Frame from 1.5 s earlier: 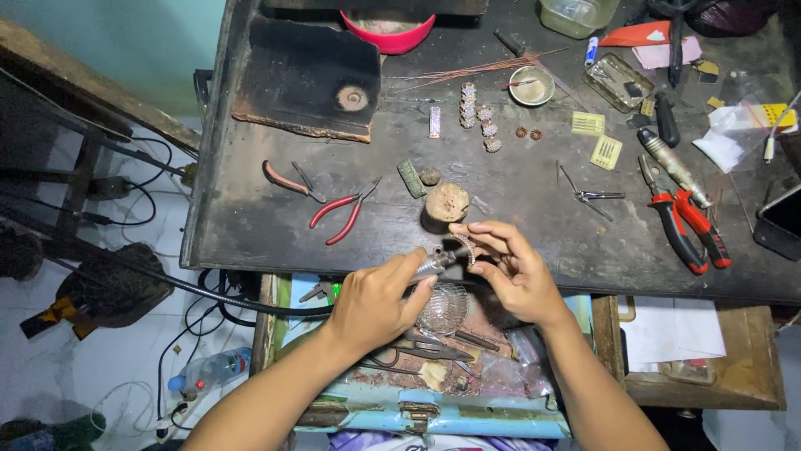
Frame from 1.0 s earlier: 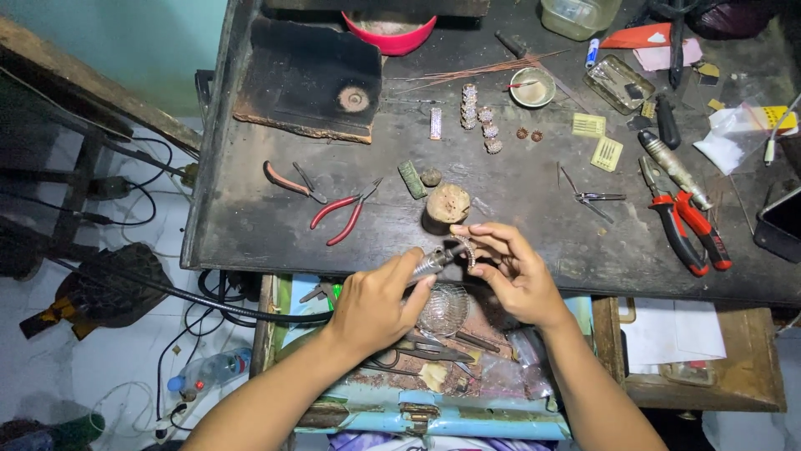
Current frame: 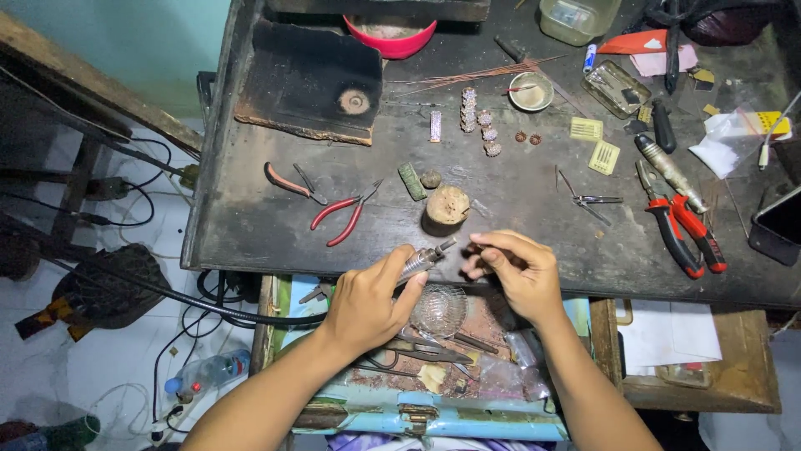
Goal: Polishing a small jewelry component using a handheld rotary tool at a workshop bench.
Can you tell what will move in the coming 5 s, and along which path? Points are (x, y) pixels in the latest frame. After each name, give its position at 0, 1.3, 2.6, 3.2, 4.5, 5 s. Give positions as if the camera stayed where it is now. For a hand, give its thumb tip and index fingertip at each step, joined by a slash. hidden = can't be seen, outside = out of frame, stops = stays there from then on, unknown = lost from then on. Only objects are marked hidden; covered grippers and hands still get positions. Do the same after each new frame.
silver rotary tool handpiece with black flexible shaft: (421, 261) (419, 260) (411, 251) (429, 266) (433, 278) (434, 277)
curved jeweled metal band: (477, 259) hidden (489, 231) (476, 249) (464, 251) (464, 253)
left hand: (419, 279)/(417, 257) (418, 276)/(416, 253) (415, 269)/(407, 249) (426, 284)/(423, 261) (430, 291)/(429, 268) (431, 290)/(430, 269)
right hand: (482, 247)/(473, 239) (480, 258)/(493, 255) (484, 241)/(484, 213) (471, 273)/(469, 227) (465, 278)/(456, 242) (464, 276)/(454, 241)

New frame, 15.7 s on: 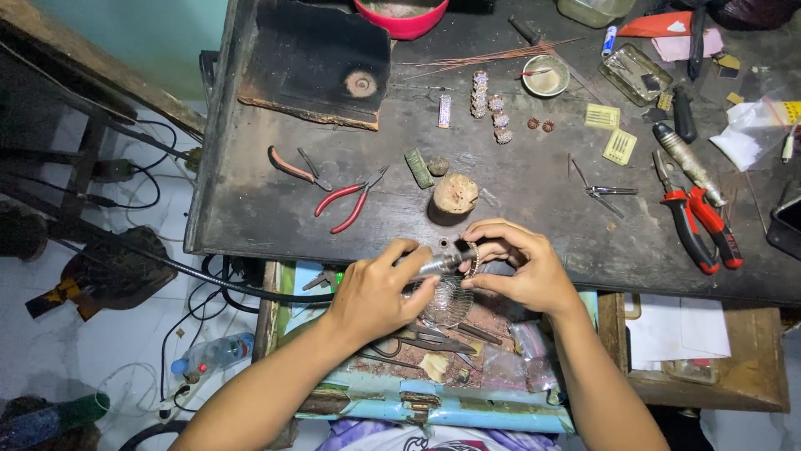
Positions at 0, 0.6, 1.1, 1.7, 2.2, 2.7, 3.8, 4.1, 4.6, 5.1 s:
silver rotary tool handpiece with black flexible shaft: (437, 263) (435, 261) (435, 265) (434, 262) (433, 264) (436, 273) (436, 276) (437, 275) (431, 263) (436, 281)

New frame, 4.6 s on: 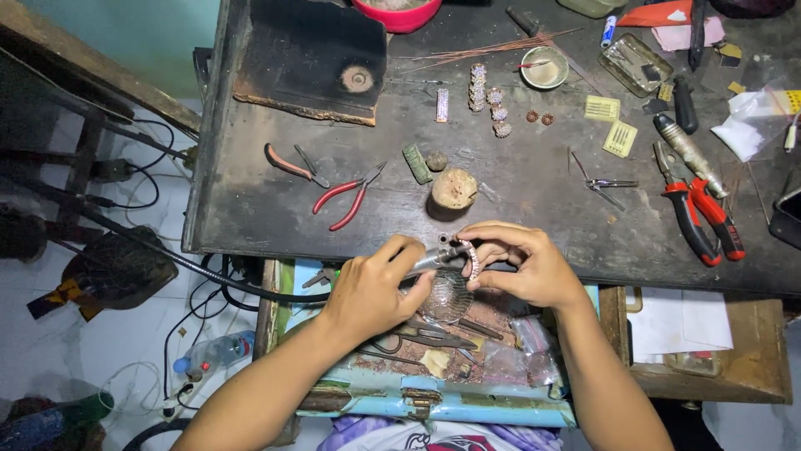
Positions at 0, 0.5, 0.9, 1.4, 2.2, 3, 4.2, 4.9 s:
silver rotary tool handpiece with black flexible shaft: (431, 258) (436, 275) (433, 274) (434, 274) (436, 276) (437, 273) (430, 259) (431, 260)

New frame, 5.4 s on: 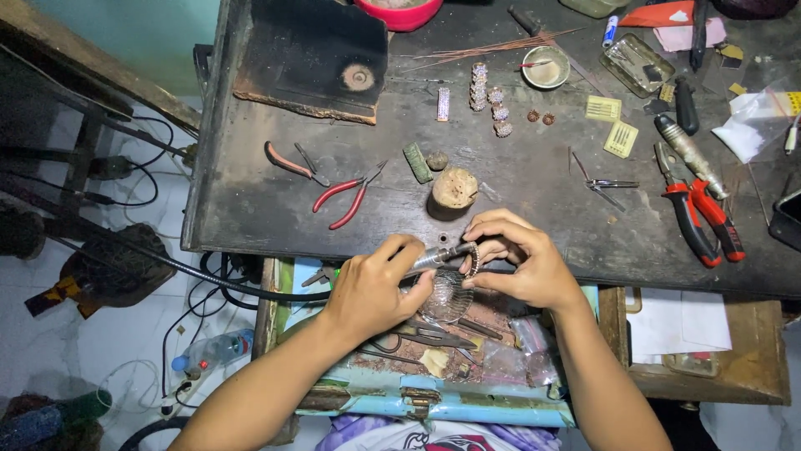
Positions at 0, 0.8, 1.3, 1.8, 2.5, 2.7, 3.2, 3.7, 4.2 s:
silver rotary tool handpiece with black flexible shaft: (431, 257) (429, 258) (435, 270) (432, 265) (430, 257) (434, 267) (432, 264) (432, 263) (436, 272)

